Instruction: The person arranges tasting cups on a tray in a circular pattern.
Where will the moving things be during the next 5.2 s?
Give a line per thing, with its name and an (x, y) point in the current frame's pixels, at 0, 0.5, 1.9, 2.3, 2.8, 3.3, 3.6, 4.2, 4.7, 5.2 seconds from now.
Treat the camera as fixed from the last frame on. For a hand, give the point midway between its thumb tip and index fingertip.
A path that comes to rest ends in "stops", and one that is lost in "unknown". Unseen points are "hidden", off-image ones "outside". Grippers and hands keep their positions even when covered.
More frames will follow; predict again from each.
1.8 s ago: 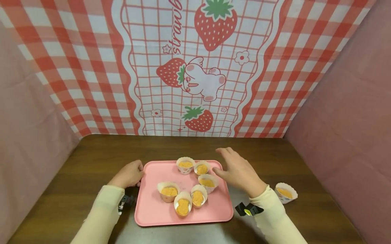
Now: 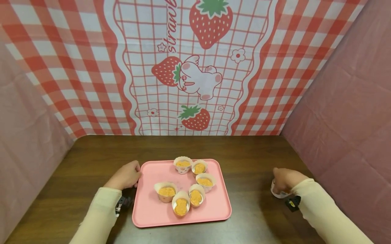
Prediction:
white paper tasting cup with orange filling: hidden hidden (209, 156) (208, 155) (206, 155) (203, 155) (203, 155) (189, 164) (167, 171) (165, 176)

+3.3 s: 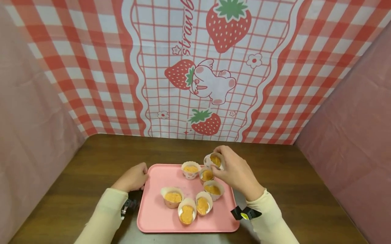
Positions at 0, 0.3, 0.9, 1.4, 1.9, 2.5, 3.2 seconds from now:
white paper tasting cup with orange filling: (214, 161) (213, 162) (199, 170) (175, 176) (173, 180) stops
right hand: (216, 160) (215, 160) (198, 169) (176, 174) (174, 181) (195, 163) (221, 163)

